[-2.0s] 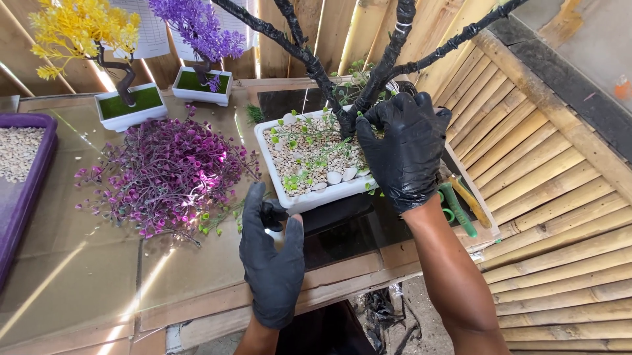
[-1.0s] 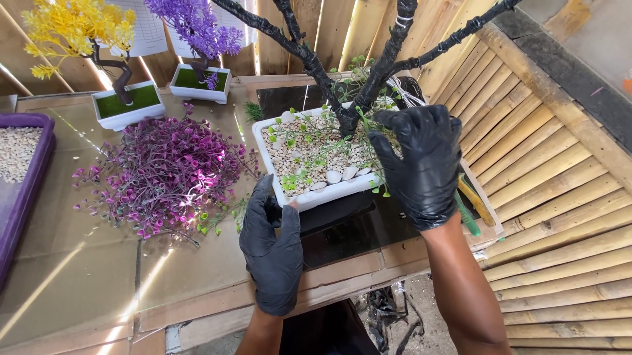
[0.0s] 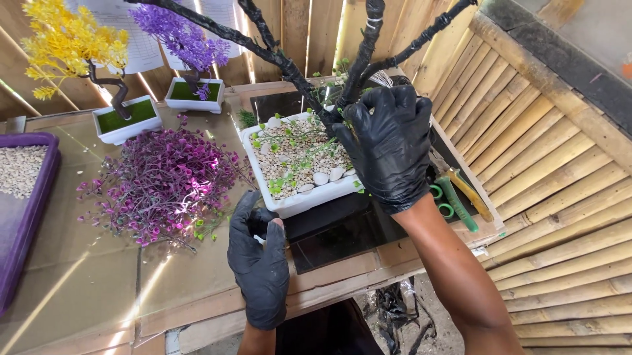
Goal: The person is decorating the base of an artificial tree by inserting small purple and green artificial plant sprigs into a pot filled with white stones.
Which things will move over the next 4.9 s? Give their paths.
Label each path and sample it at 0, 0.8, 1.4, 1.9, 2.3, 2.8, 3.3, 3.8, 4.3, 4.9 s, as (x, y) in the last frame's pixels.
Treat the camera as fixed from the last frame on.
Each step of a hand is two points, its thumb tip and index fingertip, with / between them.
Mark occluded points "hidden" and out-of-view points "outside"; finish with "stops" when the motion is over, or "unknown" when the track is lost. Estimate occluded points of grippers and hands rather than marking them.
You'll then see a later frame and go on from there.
green artificial sprig: (213, 226) (213, 226) (213, 226) (213, 226) (213, 226) (243, 232) (265, 261) (321, 258) (313, 250) (345, 243)
green artificial sprig: (343, 133) (341, 139) (368, 129) (368, 129) (368, 129) (368, 129) (368, 129) (368, 129) (368, 129) hidden
left hand: (275, 220)/(255, 196) (278, 222)/(259, 199) (268, 233)/(250, 208) (248, 254)/(239, 230) (248, 250)/(242, 228) (216, 243)/(228, 243) (252, 259)/(253, 245) (308, 269)/(297, 234) (277, 247)/(283, 239) (310, 247)/(311, 239)
right hand: (340, 118)/(360, 120) (346, 120)/(359, 117) (390, 129)/(390, 122) (366, 187)/(358, 170) (320, 253)/(314, 240) (295, 253)/(288, 246) (284, 251)/(282, 253) (334, 249)/(331, 249) (435, 189)/(423, 187) (414, 152)/(410, 165)

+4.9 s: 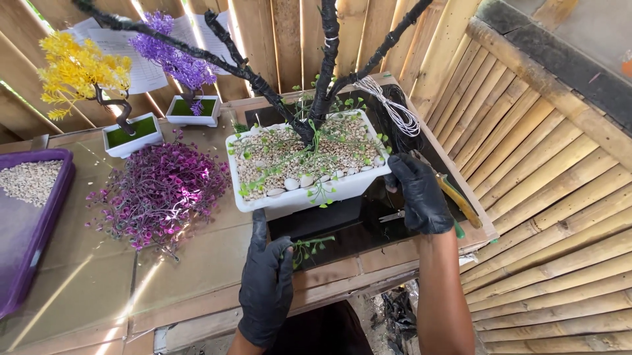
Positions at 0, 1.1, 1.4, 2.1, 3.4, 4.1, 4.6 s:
white pot with artificial tree: (307, 160) (310, 169) (308, 172) (306, 176) (305, 166) (314, 165) (318, 157)
green artificial sprig: (307, 248) (347, 265) (303, 257) (239, 216) (296, 259) (313, 264) (297, 228)
left hand: (286, 253)/(289, 245) (322, 252)/(327, 256) (294, 241)/(301, 241) (225, 215)/(235, 204) (271, 249)/(276, 265) (284, 258)/(290, 265) (273, 226)/(277, 233)
right hand: (389, 160)/(386, 172) (395, 153)/(389, 153) (392, 179)/(382, 179) (382, 237)/(361, 217) (377, 127)/(373, 122) (397, 148)/(393, 139) (399, 175)/(400, 167)

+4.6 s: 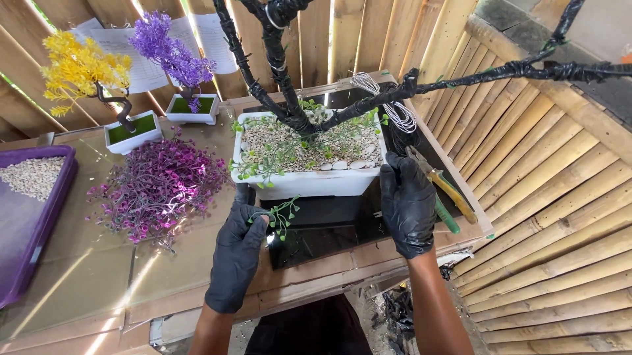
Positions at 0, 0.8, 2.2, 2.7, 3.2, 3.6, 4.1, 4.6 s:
green artificial sprig: (278, 216) (301, 252) (337, 231) (328, 227) (357, 234) (355, 235) (355, 231) (312, 243)
left hand: (263, 219)/(267, 226) (277, 252)/(285, 251) (276, 258)/(282, 240) (324, 270)/(317, 273) (318, 263)/(316, 259) (321, 260)/(318, 249) (324, 255)/(324, 244) (283, 247)/(287, 247)
right hand: (387, 168)/(389, 161) (331, 242)/(327, 226) (359, 247)/(353, 243) (328, 260)/(324, 247) (340, 253)/(339, 242) (343, 252)/(342, 237) (340, 248)/(336, 237) (319, 243)/(314, 232)

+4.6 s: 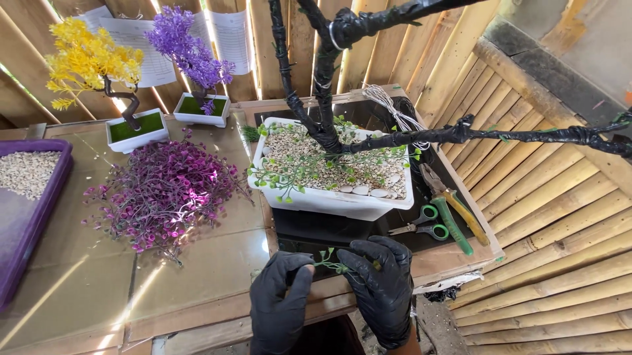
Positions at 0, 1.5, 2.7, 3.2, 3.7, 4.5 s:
green artificial sprig: (338, 262) (307, 270) (395, 266) (334, 236) (323, 236) (332, 237)
left hand: (308, 265)/(310, 264) (271, 270)/(276, 271) (341, 266)/(342, 262) (310, 255)/(305, 261) (309, 262)/(302, 263) (312, 265)/(306, 259)
right hand: (346, 263)/(342, 251) (323, 277)/(333, 242) (358, 263)/(356, 258) (368, 255)/(386, 229) (330, 255)/(328, 245) (337, 252)/(336, 242)

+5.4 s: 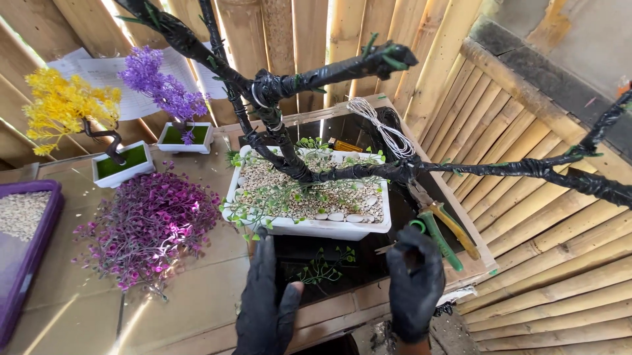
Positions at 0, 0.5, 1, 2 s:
left hand: (297, 282)/(268, 241) (299, 259)/(274, 219) (378, 263)/(308, 236) (269, 243)/(265, 199)
right hand: (387, 252)/(397, 242) (364, 249)/(368, 237) (413, 198)/(411, 183) (349, 268)/(356, 240)

